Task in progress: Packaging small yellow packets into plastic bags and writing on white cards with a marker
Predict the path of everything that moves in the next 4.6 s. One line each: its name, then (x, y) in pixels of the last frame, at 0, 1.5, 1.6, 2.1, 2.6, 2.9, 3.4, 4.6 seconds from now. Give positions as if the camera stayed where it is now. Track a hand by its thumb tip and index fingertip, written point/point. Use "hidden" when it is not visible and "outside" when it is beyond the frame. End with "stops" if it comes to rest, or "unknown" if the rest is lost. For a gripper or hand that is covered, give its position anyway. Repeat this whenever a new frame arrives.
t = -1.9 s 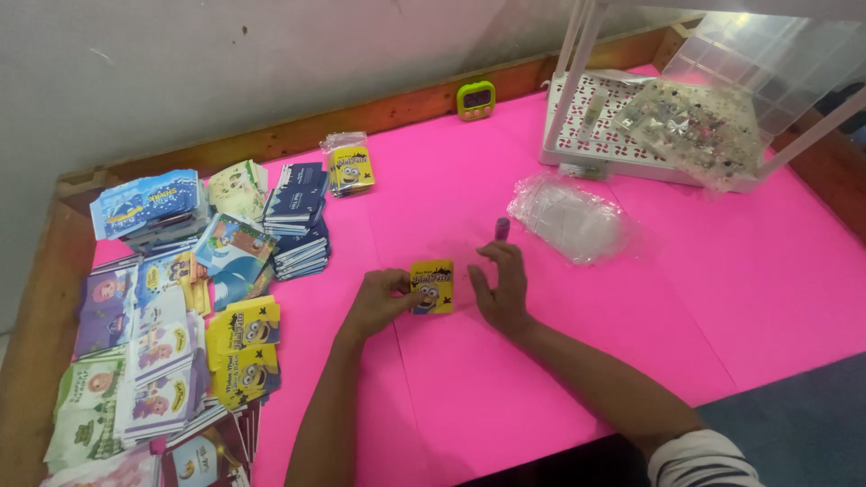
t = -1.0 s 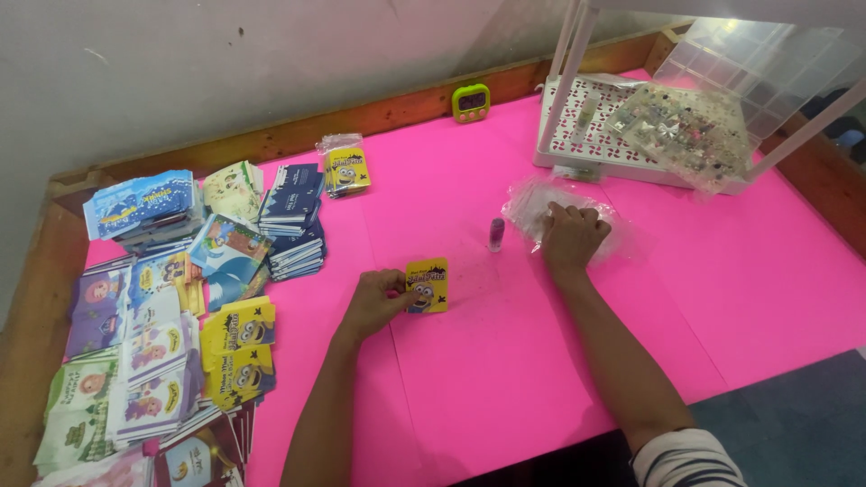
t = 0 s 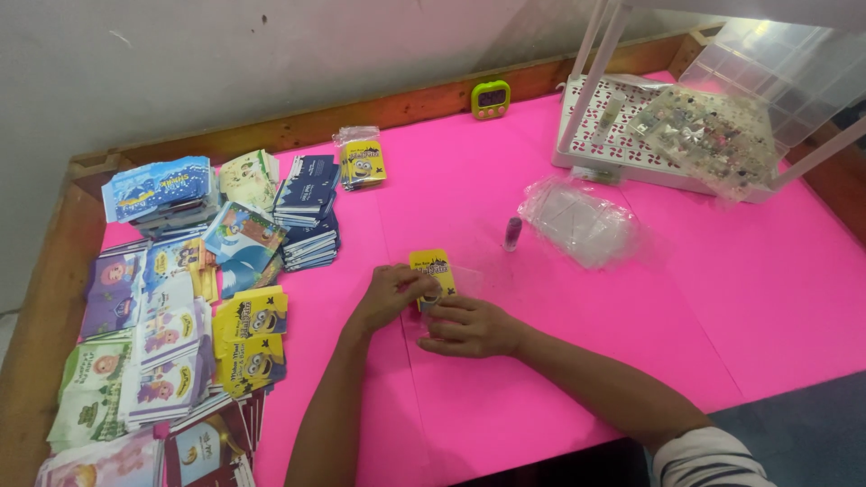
yellow Minion envelope: (432, 275) (433, 290) (434, 282) (433, 291) (430, 276) (419, 256) (411, 253) (424, 278)
small clear plastic bag: (453, 298) (444, 288) (449, 296) (466, 314) (455, 323) (462, 317) (468, 311) (472, 313)
left hand: (434, 279)/(438, 287) (434, 299)/(428, 299) (436, 300)/(432, 295) (434, 301)/(433, 295) (430, 285)/(437, 279) (413, 267)/(391, 224) (410, 264)/(384, 229) (414, 266)/(417, 256)
right hand: (427, 339)/(420, 343) (456, 281)/(452, 258) (455, 280)/(454, 257) (453, 291)/(455, 266) (457, 299)/(451, 274) (461, 288)/(455, 281) stops

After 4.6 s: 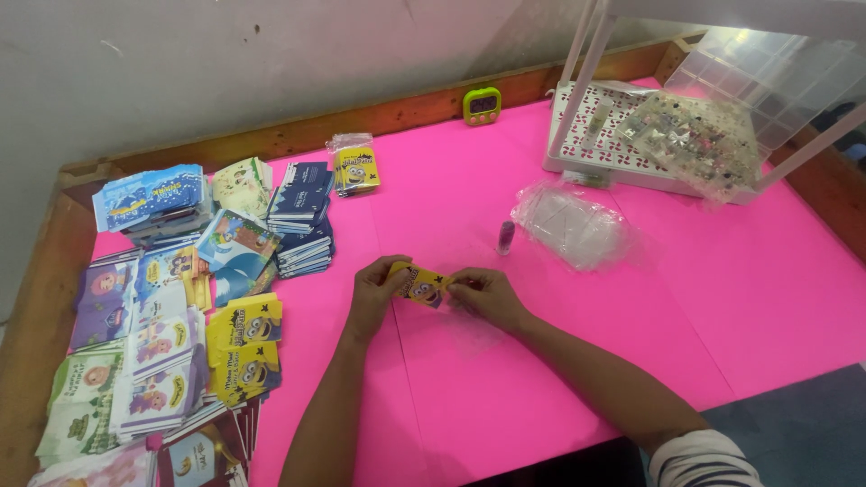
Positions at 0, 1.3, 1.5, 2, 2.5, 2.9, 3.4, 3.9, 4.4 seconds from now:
yellow Minion envelope: (418, 284) (439, 276) (441, 279) (450, 296) (453, 301) (454, 301) (452, 297) (455, 299) (436, 277)
small clear plastic bag: (465, 318) (460, 313) (460, 312) (457, 305) (454, 300) (454, 301) (449, 290) (450, 292) (433, 269)
left hand: (407, 272)/(410, 262) (414, 273)/(413, 256) (414, 271)/(415, 259) (428, 279)/(430, 273) (435, 288)/(434, 278) (435, 287)/(434, 275) (427, 277)/(426, 273) (433, 284)/(433, 279) (416, 281)/(405, 242)
right hand: (450, 290)/(449, 283) (450, 308)/(451, 247) (450, 305)/(451, 247) (451, 305)/(449, 250) (450, 304)/(450, 251) (449, 301)/(451, 248) (449, 305)/(444, 262) (453, 303)/(444, 263) (458, 290)/(454, 251)

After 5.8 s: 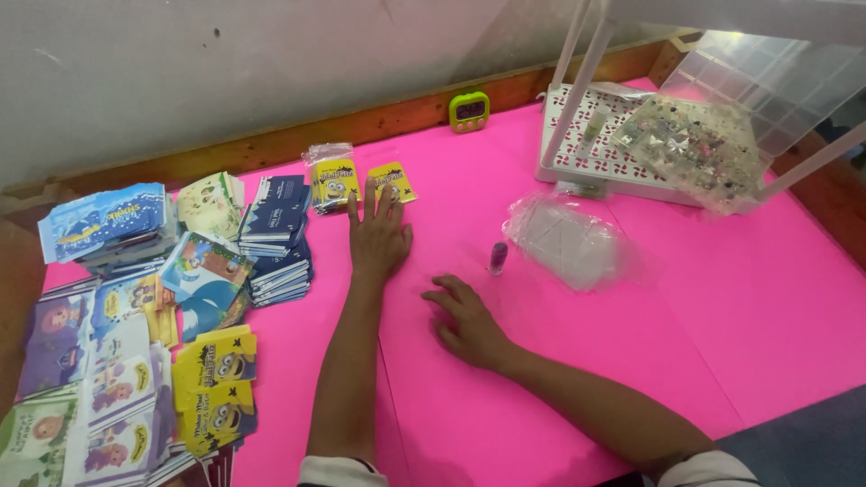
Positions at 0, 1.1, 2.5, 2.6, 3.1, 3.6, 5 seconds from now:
yellow Minion envelope with white inside: hidden hidden (404, 302) (409, 317) (419, 327) (439, 336) (440, 316)
purple glue stick: (498, 257) (498, 257) (498, 257) (498, 257) (494, 257) (456, 274) (469, 265)
left hand: (407, 224)/(399, 204) (379, 252)/(356, 237) (369, 289)/(350, 270) (373, 290)/(354, 271) (402, 289)/(396, 268) (423, 290)/(427, 268) (426, 307)/(406, 262)
right hand: (439, 324)/(421, 294) (429, 329)/(421, 315) (469, 293)/(501, 266) (476, 283)/(519, 248) (486, 268)/(512, 230) (451, 285)/(447, 255) (469, 272)/(485, 251)

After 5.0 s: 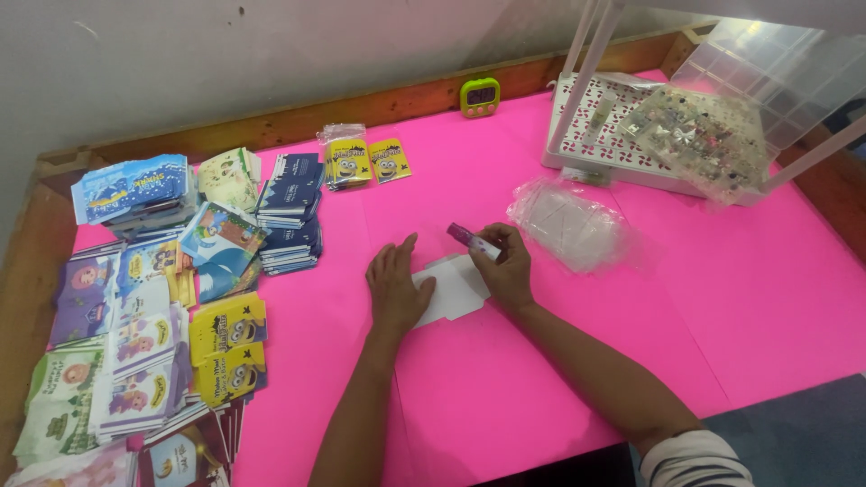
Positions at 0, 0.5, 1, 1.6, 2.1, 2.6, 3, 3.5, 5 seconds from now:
purple glue stick: (474, 242) (466, 258) (457, 262) (464, 256) (484, 249) (475, 243) (473, 259) (478, 274) (508, 228)
left hand: (431, 281)/(414, 238) (448, 295)/(421, 235) (445, 290)/(427, 240) (436, 283)/(435, 260) (429, 278)/(431, 261) (420, 272)/(419, 256) (421, 271)/(420, 255) (423, 271)/(420, 254) (434, 264)/(414, 250)
right hand: (473, 249)/(490, 229) (463, 264)/(470, 235) (451, 272)/(453, 243) (461, 266)/(458, 238) (480, 257)/(485, 227) (470, 251)/(476, 225) (470, 265)/(468, 240) (474, 279)/(473, 259) (499, 241)/(510, 218)

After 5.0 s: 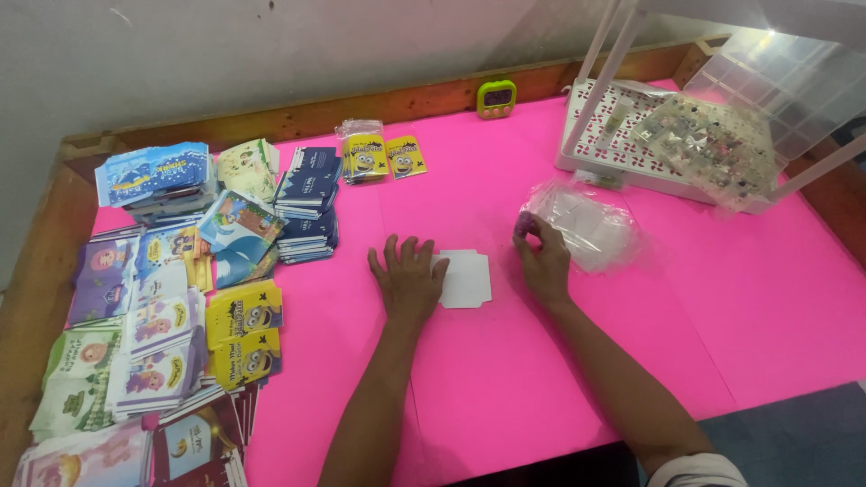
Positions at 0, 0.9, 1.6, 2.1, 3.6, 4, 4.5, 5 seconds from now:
left hand: (449, 259)/(429, 244) (446, 267)/(456, 258) (453, 274)/(461, 259) (454, 276)/(470, 260) (452, 269)/(456, 265) (436, 267)/(441, 268) (405, 249)/(398, 259) (441, 263)/(417, 240)
right hand: (512, 239)/(525, 217) (533, 250)/(543, 217) (491, 264)/(471, 253) (499, 271)/(493, 239) (478, 292)/(473, 269) (476, 299)/(471, 271) (466, 297)/(466, 265) (460, 296)/(465, 268)

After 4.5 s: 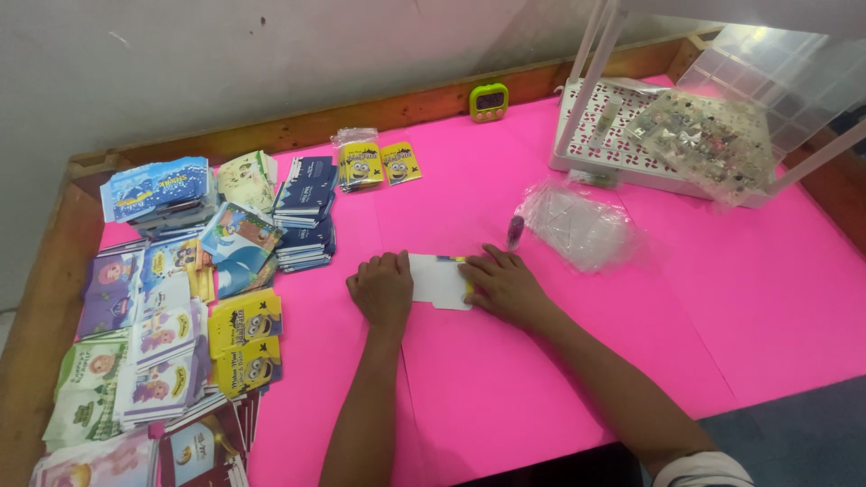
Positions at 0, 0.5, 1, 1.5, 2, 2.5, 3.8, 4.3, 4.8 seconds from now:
yellow Minion envelope with white inside: (436, 280) (439, 276) (447, 277) (458, 279) (463, 284) (457, 285) (464, 306) (463, 285) (463, 265)
left hand: (401, 254)/(395, 265) (437, 267)/(413, 245) (442, 267)/(417, 233) (438, 266)/(438, 233) (450, 275)/(461, 250) (438, 272)/(450, 244) (451, 276)/(443, 274) (447, 268)/(437, 270) (448, 270)/(441, 244)
right hand: (463, 299)/(462, 268) (458, 299)/(462, 271) (457, 299)/(462, 264) (482, 281)/(472, 247) (487, 270)/(470, 247) (464, 287)/(464, 263) (478, 282)/(467, 251) (473, 276)/(474, 250) (479, 268)/(478, 273)

